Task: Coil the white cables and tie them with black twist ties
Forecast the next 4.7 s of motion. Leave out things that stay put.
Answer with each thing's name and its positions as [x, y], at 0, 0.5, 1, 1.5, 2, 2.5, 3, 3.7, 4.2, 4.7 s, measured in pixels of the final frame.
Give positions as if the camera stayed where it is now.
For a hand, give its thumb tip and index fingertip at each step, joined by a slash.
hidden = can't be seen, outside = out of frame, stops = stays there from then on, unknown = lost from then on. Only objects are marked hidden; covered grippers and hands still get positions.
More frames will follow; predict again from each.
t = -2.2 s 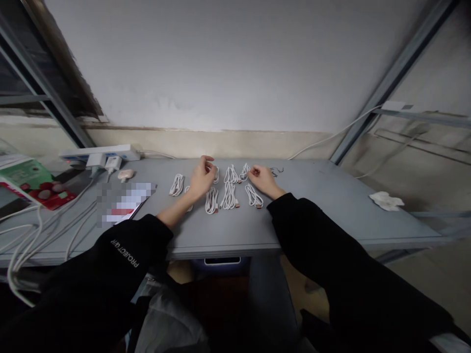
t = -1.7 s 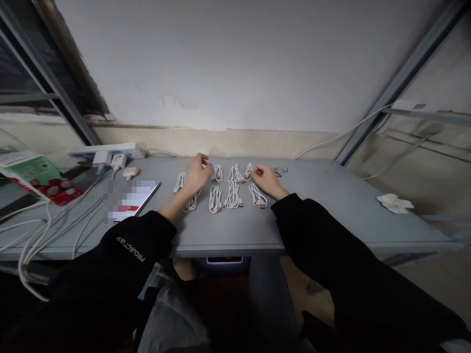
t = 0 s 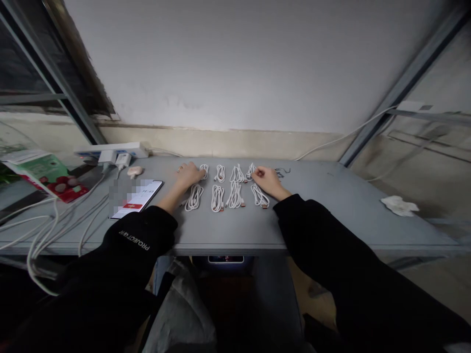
coiled white cable: hidden hidden hidden [216, 144] [252, 177] [247, 180] [241, 187] [247, 173] [236, 165] [228, 158]
bunch of black twist ties: [282, 172] [282, 172] [282, 172] [282, 172] [282, 172] [282, 172] [282, 172] [282, 172] [282, 172] [269, 172]
left hand: [203, 170]/[191, 167] [192, 175]/[182, 168] [194, 178]/[192, 173] [214, 150]/[213, 136] [243, 182]/[248, 171] [239, 180]/[237, 167] [235, 189]/[236, 193] [246, 179]/[243, 177] [235, 168]/[232, 172] [229, 162]/[228, 171]
right hand: [252, 174]/[257, 178] [252, 174]/[257, 179] [252, 174]/[257, 179] [249, 167]/[247, 164] [241, 181]/[240, 166] [248, 175]/[240, 168] [234, 188]/[240, 186] [247, 164]/[249, 176] [265, 170]/[267, 171] [269, 170]/[269, 172]

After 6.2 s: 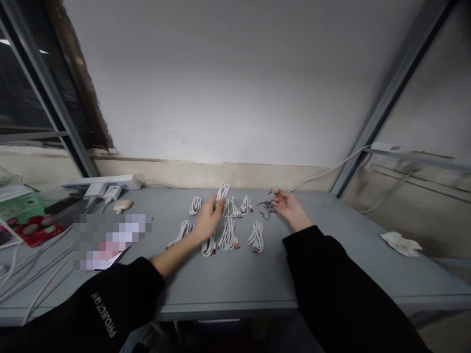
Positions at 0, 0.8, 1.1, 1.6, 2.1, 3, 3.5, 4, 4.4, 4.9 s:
coiled white cable: [221, 196] [227, 200] [229, 201] [229, 207] [228, 204] [232, 205] stops
black twist tie: [273, 191] [232, 203] [231, 203] [228, 209] [228, 206] [231, 206] [231, 205] hidden hidden hidden
right hand: [276, 191]/[279, 191] [236, 203]/[236, 202] [235, 204]/[236, 204] [230, 212]/[231, 203] [232, 215]/[232, 215] [233, 214]/[235, 216] [234, 213]/[234, 213] stops

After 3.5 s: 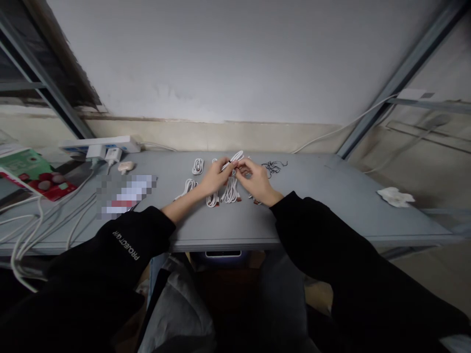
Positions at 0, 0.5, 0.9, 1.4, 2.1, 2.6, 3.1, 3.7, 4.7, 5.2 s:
coiled white cable: [233, 162] [235, 164] [234, 164] [235, 162] [235, 161] [233, 162] [233, 164] [233, 168] [229, 173] [231, 175]

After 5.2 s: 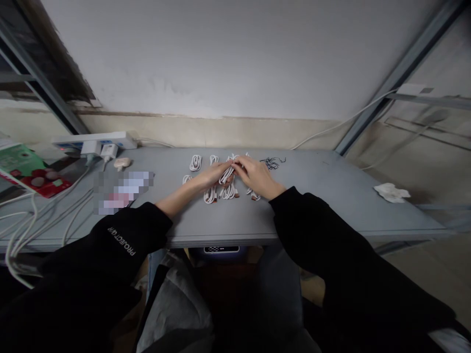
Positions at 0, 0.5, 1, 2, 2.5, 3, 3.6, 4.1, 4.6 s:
coiled white cable: [228, 171] [234, 164] [241, 160] [244, 165] [239, 159] [236, 155] [234, 160] [212, 149] [175, 169]
black twist tie: hidden [237, 162] [236, 163] [234, 162] [238, 156] [236, 154] [233, 159] [212, 148] hidden
left hand: [237, 159]/[233, 175] [238, 158]/[239, 167] [237, 165]/[239, 157] [230, 166]/[241, 162] [235, 163]/[237, 162] [237, 159]/[239, 159] [239, 162]/[240, 160] [218, 152]/[211, 156] [181, 170]/[170, 172]
right hand: [233, 165]/[232, 169] [239, 157]/[239, 161] [235, 155]/[239, 161] [232, 162]/[239, 167] [236, 151]/[243, 160] [237, 150]/[244, 159] [232, 154]/[239, 163] [238, 152]/[249, 160] [256, 149]/[262, 156]

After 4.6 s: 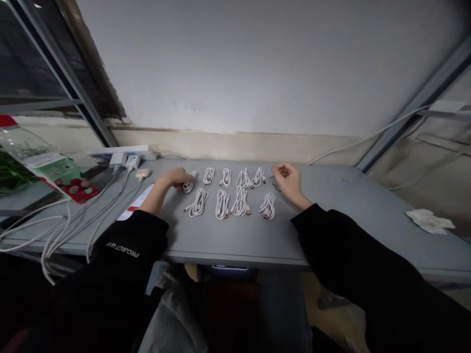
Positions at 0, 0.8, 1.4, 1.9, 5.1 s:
coiled white cable: [209, 176] [209, 176] [210, 176] [211, 176] [256, 175]
left hand: [195, 182]/[185, 184] [198, 172]/[189, 163] [209, 181]/[212, 179] [209, 182]/[213, 178] [254, 177]/[252, 183]
right hand: [270, 166]/[276, 173] [266, 173]/[270, 180] [264, 173]/[269, 180] [262, 175]/[268, 181] [283, 164]/[280, 168]

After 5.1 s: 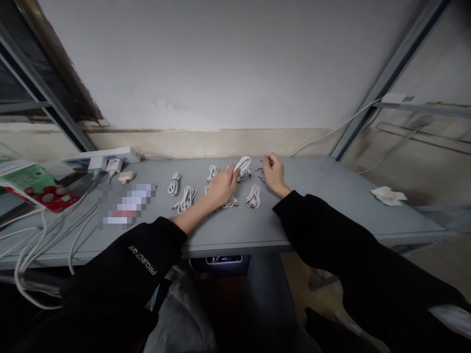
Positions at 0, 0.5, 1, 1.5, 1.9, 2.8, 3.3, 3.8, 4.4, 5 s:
coiled white cable: [240, 167] [227, 163] [224, 163] [225, 163] [226, 163] [229, 166] [238, 168] [241, 167] stops
black twist tie: hidden [271, 166] [270, 166] [270, 165] [269, 158] [253, 155] [243, 158] [240, 167] stops
bunch of black twist ties: [261, 174] [261, 174] [264, 172] [264, 172] [264, 170] [268, 165] stops
left hand: [238, 170]/[238, 176] [227, 162]/[230, 172] [224, 162]/[228, 171] [225, 162]/[229, 171] [228, 164]/[230, 171] [236, 168]/[233, 175] [243, 169]/[238, 178] [239, 164]/[241, 178] [235, 162]/[235, 176] [239, 159]/[238, 173]
right hand: [266, 156]/[264, 161] [275, 168]/[270, 164] [275, 165]/[271, 164] [273, 165]/[272, 165] [273, 160]/[272, 160] [259, 156]/[257, 163] [244, 169]/[243, 169] [241, 171]/[236, 168] [239, 172]/[245, 173] [241, 169]/[247, 172]

